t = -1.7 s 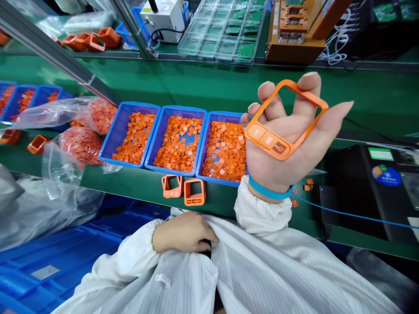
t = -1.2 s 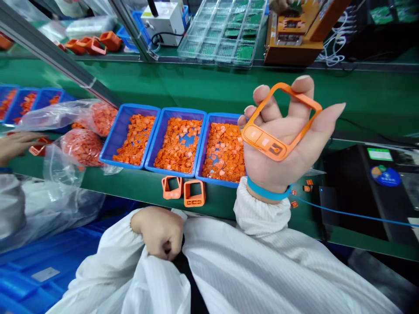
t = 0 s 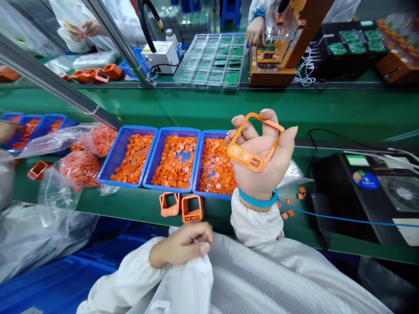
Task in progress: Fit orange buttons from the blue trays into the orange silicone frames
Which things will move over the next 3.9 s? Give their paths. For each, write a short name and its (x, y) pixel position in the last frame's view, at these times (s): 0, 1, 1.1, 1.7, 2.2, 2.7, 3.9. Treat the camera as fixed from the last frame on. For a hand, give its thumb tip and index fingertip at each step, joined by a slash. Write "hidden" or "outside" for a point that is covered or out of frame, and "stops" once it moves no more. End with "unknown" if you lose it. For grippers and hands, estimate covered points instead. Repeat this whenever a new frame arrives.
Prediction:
orange silicone frame: (256, 142) (254, 141) (252, 141) (252, 138) (199, 145) (190, 144) (195, 145)
left hand: (212, 249)/(211, 248) (216, 178)/(215, 181) (215, 178)/(215, 180) (212, 170)/(216, 170) (187, 163)/(190, 164) (182, 158)/(187, 162) (196, 159)/(195, 160)
right hand: (304, 120)/(260, 117) (298, 117)/(258, 117) (296, 116)/(258, 116) (292, 115)/(256, 115) (212, 130)/(202, 126) (194, 133)/(188, 128) (199, 132)/(186, 128)

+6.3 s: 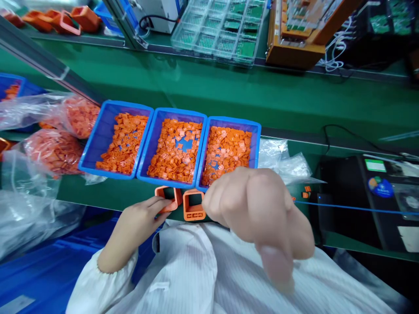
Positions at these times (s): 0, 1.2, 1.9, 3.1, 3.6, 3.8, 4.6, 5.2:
orange silicone frame: (194, 205) (170, 203) (190, 156) (216, 142) (219, 148) (219, 152) (214, 149) (221, 144)
small orange button: hidden hidden hidden (192, 139) (203, 149) (200, 146) hidden hidden

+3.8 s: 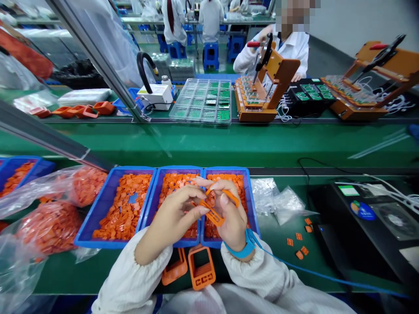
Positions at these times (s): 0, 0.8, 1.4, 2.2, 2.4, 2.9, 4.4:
orange silicone frame: (219, 207) (211, 210) (216, 202) (210, 194) (207, 197) (199, 203) (240, 204)
left hand: (207, 207)/(208, 201) (196, 209)/(200, 208) (186, 214)/(189, 214) (192, 199)/(197, 195) (197, 209)/(204, 211) (203, 212)/(205, 220) unknown
right hand: (222, 194)/(211, 191) (216, 204)/(208, 197) (220, 193)/(218, 185) (216, 184)/(209, 179) (212, 185)/(201, 181) (202, 189)/(188, 185) (246, 178)/(231, 171)

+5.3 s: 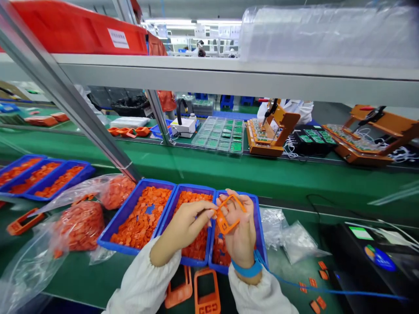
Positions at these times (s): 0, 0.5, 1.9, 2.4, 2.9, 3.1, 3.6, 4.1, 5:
orange silicone frame: (230, 213) (229, 210) (206, 233) (177, 285) (178, 280) (176, 282) stops
orange silicone frame: (207, 292) (207, 292) (207, 292) (207, 292) (207, 292) (207, 292) (207, 292) (207, 300) (218, 231)
left hand: (214, 212)/(218, 216) (212, 213)/(214, 215) (204, 252)/(208, 245) (175, 310)/(178, 307) (177, 303)/(184, 292) (175, 302)/(181, 296) outside/(203, 305) outside (151, 221)/(152, 219)
right hand: (249, 210)/(239, 199) (245, 215)/(239, 204) (220, 207)/(206, 211) (224, 205)/(217, 207) (229, 207)/(222, 209) (229, 207)/(223, 210) (228, 209)/(223, 210) (228, 211)/(224, 210) (212, 220)/(209, 216)

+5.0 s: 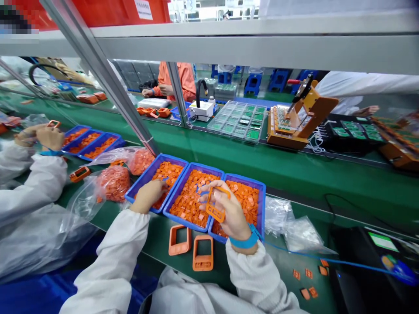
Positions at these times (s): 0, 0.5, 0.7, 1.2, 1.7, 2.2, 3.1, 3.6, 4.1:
orange silicone frame: (218, 202) (219, 197) (217, 197) (228, 188) (228, 188) (226, 191) (222, 191) (221, 192) (226, 191)
small orange button: hidden hidden hidden (208, 178) (218, 190) (216, 189) hidden hidden hidden
left hand: (165, 189)/(166, 188) (162, 184)/(163, 185) (172, 181)/(173, 178) (211, 179)/(212, 176) (220, 191)/(220, 193) (219, 191)/(217, 188) unknown
right hand: (213, 191)/(212, 188) (216, 187)/(214, 184) (216, 185)/(214, 183) (250, 194)/(237, 180) (245, 191)/(228, 181) (243, 195)/(224, 185) (242, 193)/(223, 187) (242, 187)/(224, 184) (249, 185)/(232, 182)

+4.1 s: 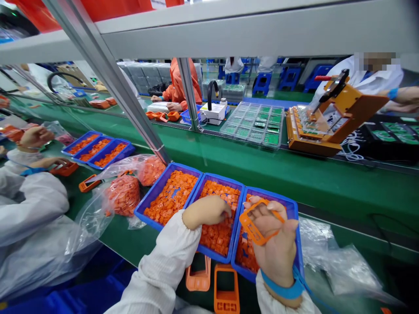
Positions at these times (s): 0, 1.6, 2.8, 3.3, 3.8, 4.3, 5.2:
orange silicone frame: (262, 222) (263, 216) (252, 223) (257, 222) (259, 225) (254, 227) (250, 229)
left hand: (223, 217)/(231, 220) (246, 209)/(242, 220) (251, 235)/(248, 239) (260, 234)/(260, 240) (259, 236)/(257, 238) (257, 242)/(255, 238) (251, 240)/(252, 245)
right hand: (299, 220)/(269, 210) (288, 210)/(265, 202) unknown

